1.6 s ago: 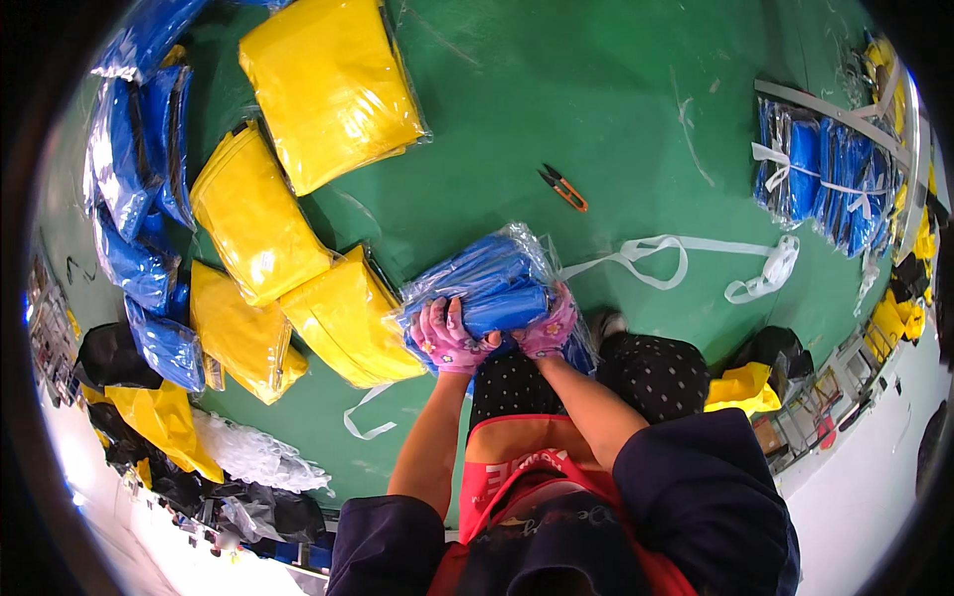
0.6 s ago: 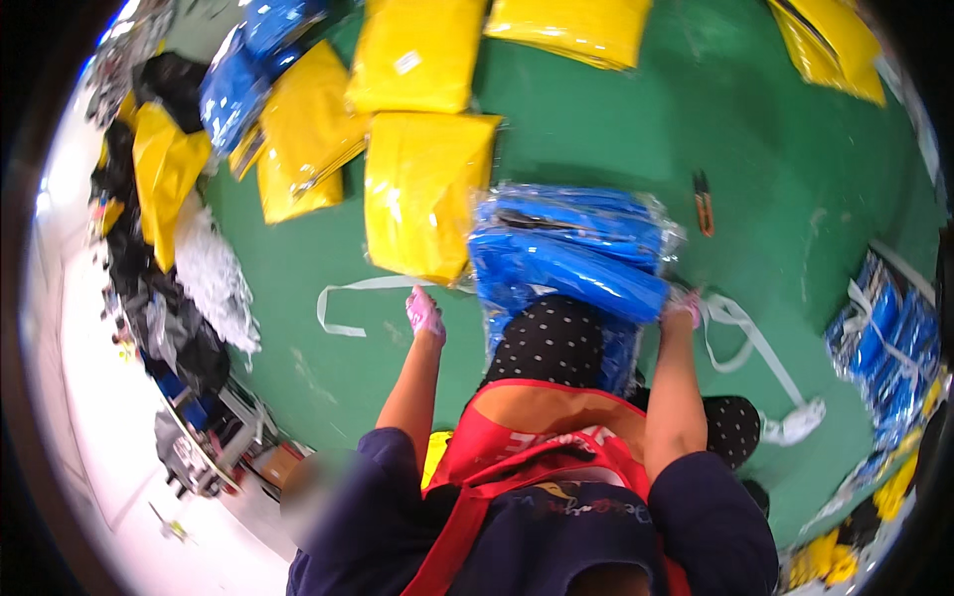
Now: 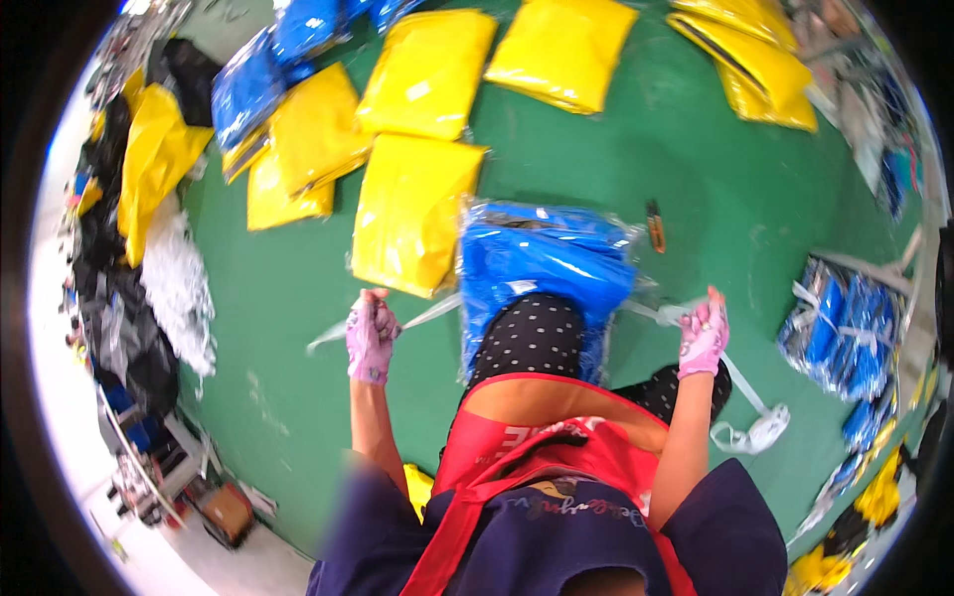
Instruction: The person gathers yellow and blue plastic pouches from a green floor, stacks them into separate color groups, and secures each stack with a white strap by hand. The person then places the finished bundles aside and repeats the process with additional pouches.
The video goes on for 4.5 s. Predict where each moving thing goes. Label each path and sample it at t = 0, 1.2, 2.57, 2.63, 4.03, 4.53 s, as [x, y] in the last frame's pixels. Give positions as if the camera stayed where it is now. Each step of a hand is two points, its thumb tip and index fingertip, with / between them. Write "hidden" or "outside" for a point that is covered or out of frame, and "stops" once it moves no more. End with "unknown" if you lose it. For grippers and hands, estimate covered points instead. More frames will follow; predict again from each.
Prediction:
long white strap: [671, 316] [676, 319] [568, 330] [570, 329] [538, 330] [527, 327]
left hand: [373, 295]/[382, 296] [659, 403]/[670, 386] [517, 389]/[494, 349] [518, 383]/[500, 351] [522, 381]/[532, 383] [509, 365]/[518, 364]
right hand: [715, 295]/[708, 285] [662, 394]/[674, 369] [644, 356]/[660, 361] [610, 310]/[636, 318] [542, 177]/[558, 185] [537, 179]/[547, 182]

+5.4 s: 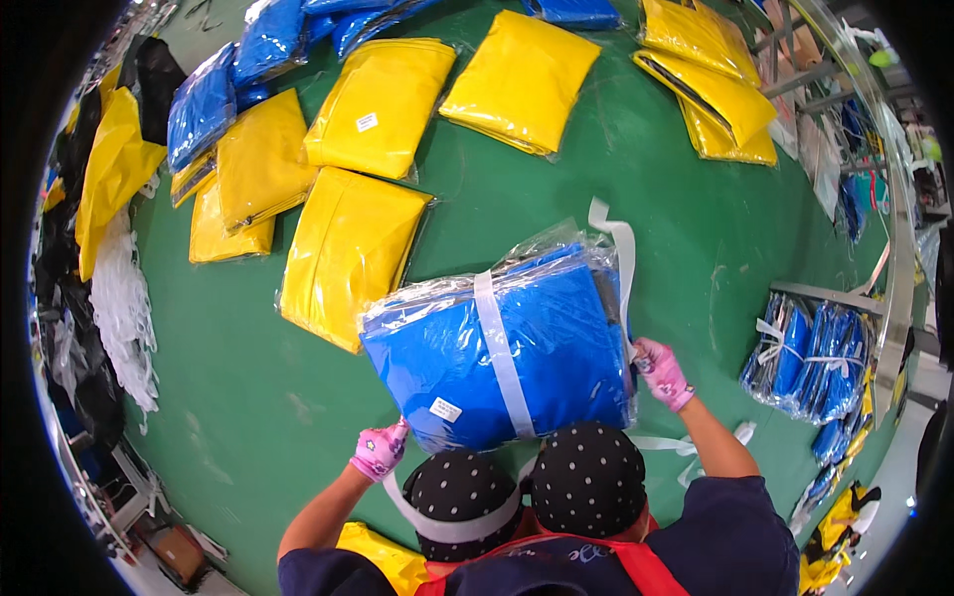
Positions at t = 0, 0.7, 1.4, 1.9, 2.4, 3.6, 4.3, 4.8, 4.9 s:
long white strap: [504, 358] [503, 343] [486, 381] [494, 306] [487, 308] [402, 346] [457, 354] [414, 338] [416, 329]
left hand: [398, 436]/[409, 422] [390, 441]/[388, 448] [448, 347]/[453, 355] [446, 284]/[441, 297] [474, 282]/[463, 286] [427, 392]/[422, 397] [399, 225]/[397, 233] [389, 381]/[415, 391] [390, 379]/[415, 385]
right hand: [636, 349]/[634, 356] [635, 351]/[629, 348] [466, 334]/[484, 320] [493, 265]/[480, 259] [478, 284]/[494, 285] [392, 349]/[400, 354] [412, 389]/[408, 394] [415, 392]/[410, 386] [422, 389]/[416, 382]

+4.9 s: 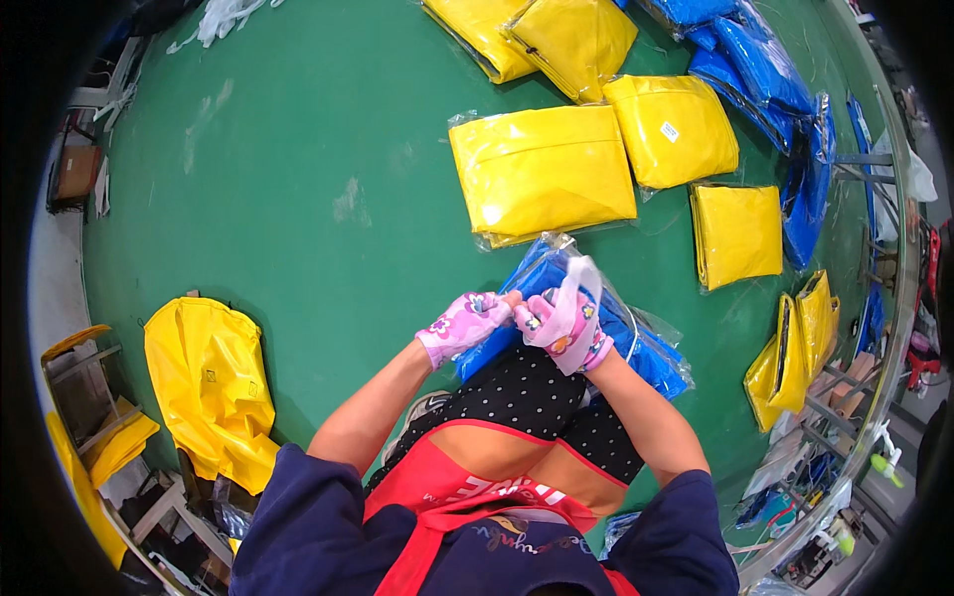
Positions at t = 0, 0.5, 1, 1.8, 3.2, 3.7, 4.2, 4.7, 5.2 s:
long white strap: [574, 291] [575, 288] [563, 306] [520, 307] [519, 301] [511, 301] [508, 297] [506, 293] [498, 289]
left hand: [510, 294]/[514, 316] [499, 270]/[513, 279] [486, 249]/[489, 264] [485, 263]/[494, 271] [504, 308]/[512, 298] [496, 291]/[506, 284] [494, 286]/[489, 283] [494, 288]/[499, 275] [470, 260]/[470, 260]
right hand: [519, 327]/[520, 317] [534, 316]/[528, 320] [561, 289]/[562, 309] [543, 244]/[546, 236] [513, 311]/[513, 309] [523, 299]/[516, 292] stops

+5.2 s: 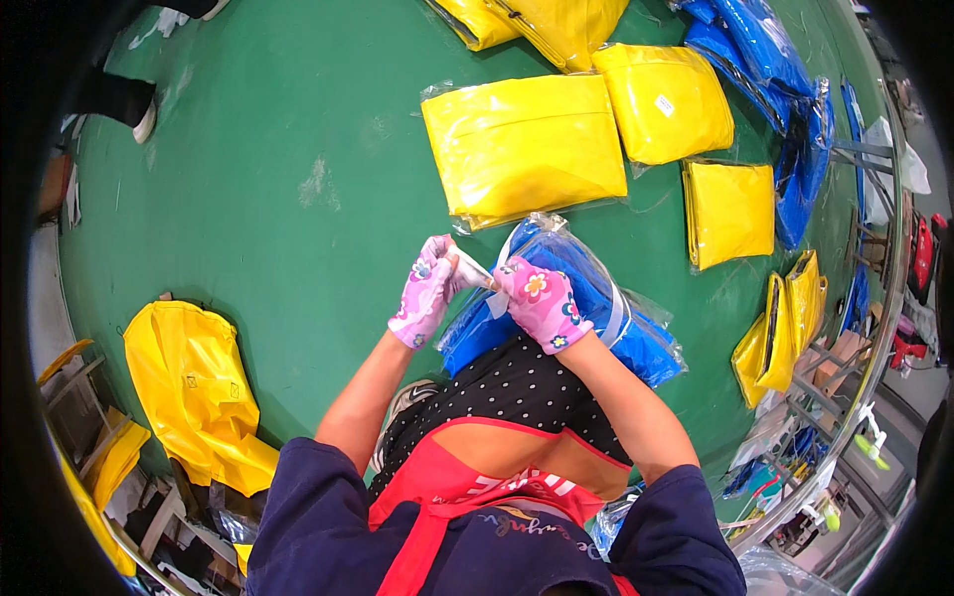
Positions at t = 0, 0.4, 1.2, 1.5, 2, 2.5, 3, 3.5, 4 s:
stack of blue plastic pouches: [566, 302] [566, 302] [566, 302] [590, 334] [580, 363] [612, 398] [582, 378] [570, 381] [570, 381]
long white strap: [480, 276] [485, 282] [488, 295] [541, 305] [575, 330] [580, 347] [580, 347] [580, 347] [425, 327]
orange thread snips: hidden hidden hidden hidden hidden [659, 399] [659, 399] [668, 410] [436, 405]
left hand: [449, 248]/[450, 247] [464, 247]/[467, 243] [487, 239]/[477, 244] [523, 219]/[517, 230] [488, 199]/[490, 201] [549, 361]/[563, 345] [446, 285]/[436, 263] [431, 283]/[430, 241] [394, 317]/[393, 321]
right hand: [504, 286]/[500, 283] [511, 303]/[500, 294] [545, 295]/[561, 291] [611, 258]/[611, 262] [526, 338]/[516, 334] [588, 378]/[606, 380] [627, 348]/[638, 349] [659, 362]/[654, 360] [431, 358]/[408, 363]

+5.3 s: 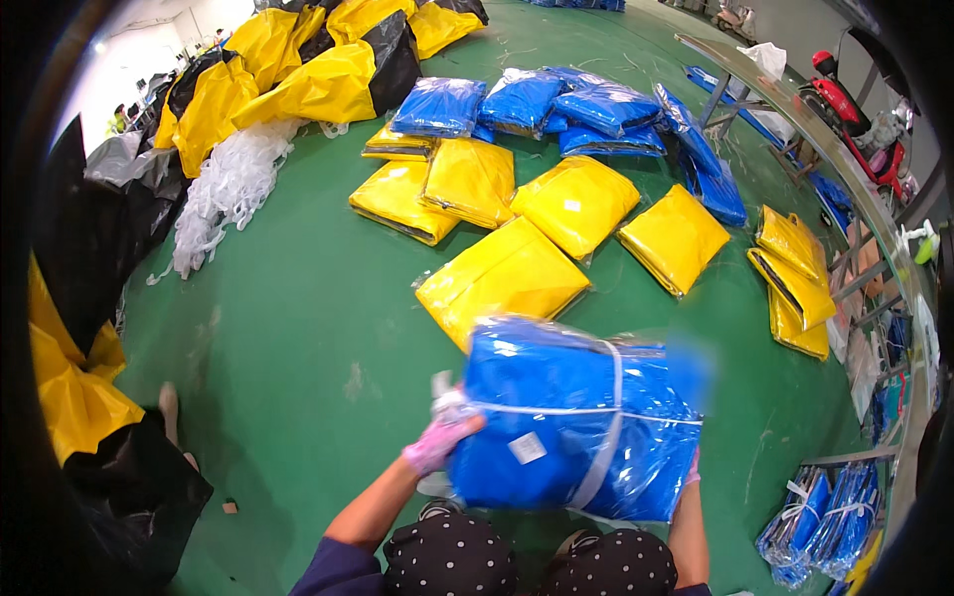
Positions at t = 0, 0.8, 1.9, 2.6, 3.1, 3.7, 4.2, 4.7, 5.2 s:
stack of blue plastic pouches: [578, 420] [294, 296] stops
long white strap: hidden [628, 521] [701, 304] stops
orange thread snips: hidden [750, 481] [798, 473] [716, 463] hidden hidden hidden hidden hidden
left hand: [467, 419]/[466, 399] [493, 480]/[501, 445] [577, 100]/[573, 99] [681, 239]/[695, 235] [694, 243]/[694, 238] [622, 138]/[613, 141] [628, 155]/[627, 161] [613, 168]/[610, 168] [608, 170]/[611, 165]
right hand: [689, 419]/[670, 410] [740, 467]/[726, 468] [808, 475]/[809, 475] [728, 444]/[697, 455] [750, 390]/[750, 396] [726, 440]/[728, 444] [704, 443]/[717, 440] [718, 437]/[717, 443] [719, 430]/[722, 433]

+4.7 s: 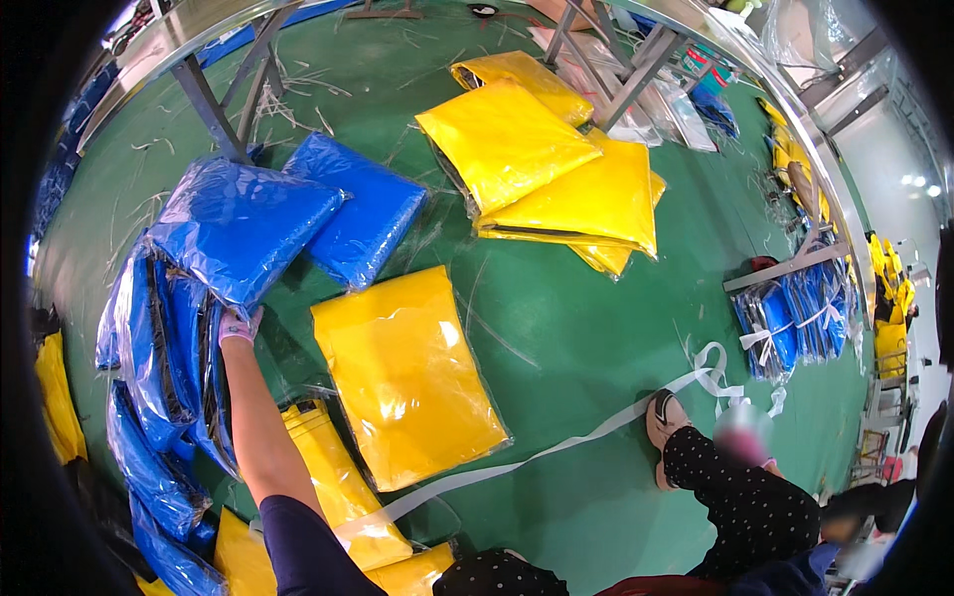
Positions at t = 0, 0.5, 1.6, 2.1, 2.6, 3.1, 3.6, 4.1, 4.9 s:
yellow plastic pouch: hidden hidden [205, 316] [512, 377] [583, 436] stops
yellow plastic pouch: [589, 198] [589, 198] [589, 198] [589, 198] [589, 198] [582, 221] [607, 413] [622, 449] [584, 460]
left hand: [234, 301]/[232, 298] [234, 310]/[229, 297] [219, 334]/[215, 330] [428, 502]/[422, 493] [572, 456]/[547, 423] [584, 423]/[562, 397] [580, 512]/[571, 507] [456, 481]/[495, 434] [551, 486]/[494, 469]
right hand: [650, 405]/[651, 399] [647, 405]/[647, 392] [647, 417]/[650, 410] [665, 331]/[668, 309] [617, 384]/[614, 346] [626, 245]/[614, 235] [617, 341]/[579, 326] [712, 396]/[704, 383] [609, 426]/[616, 380]

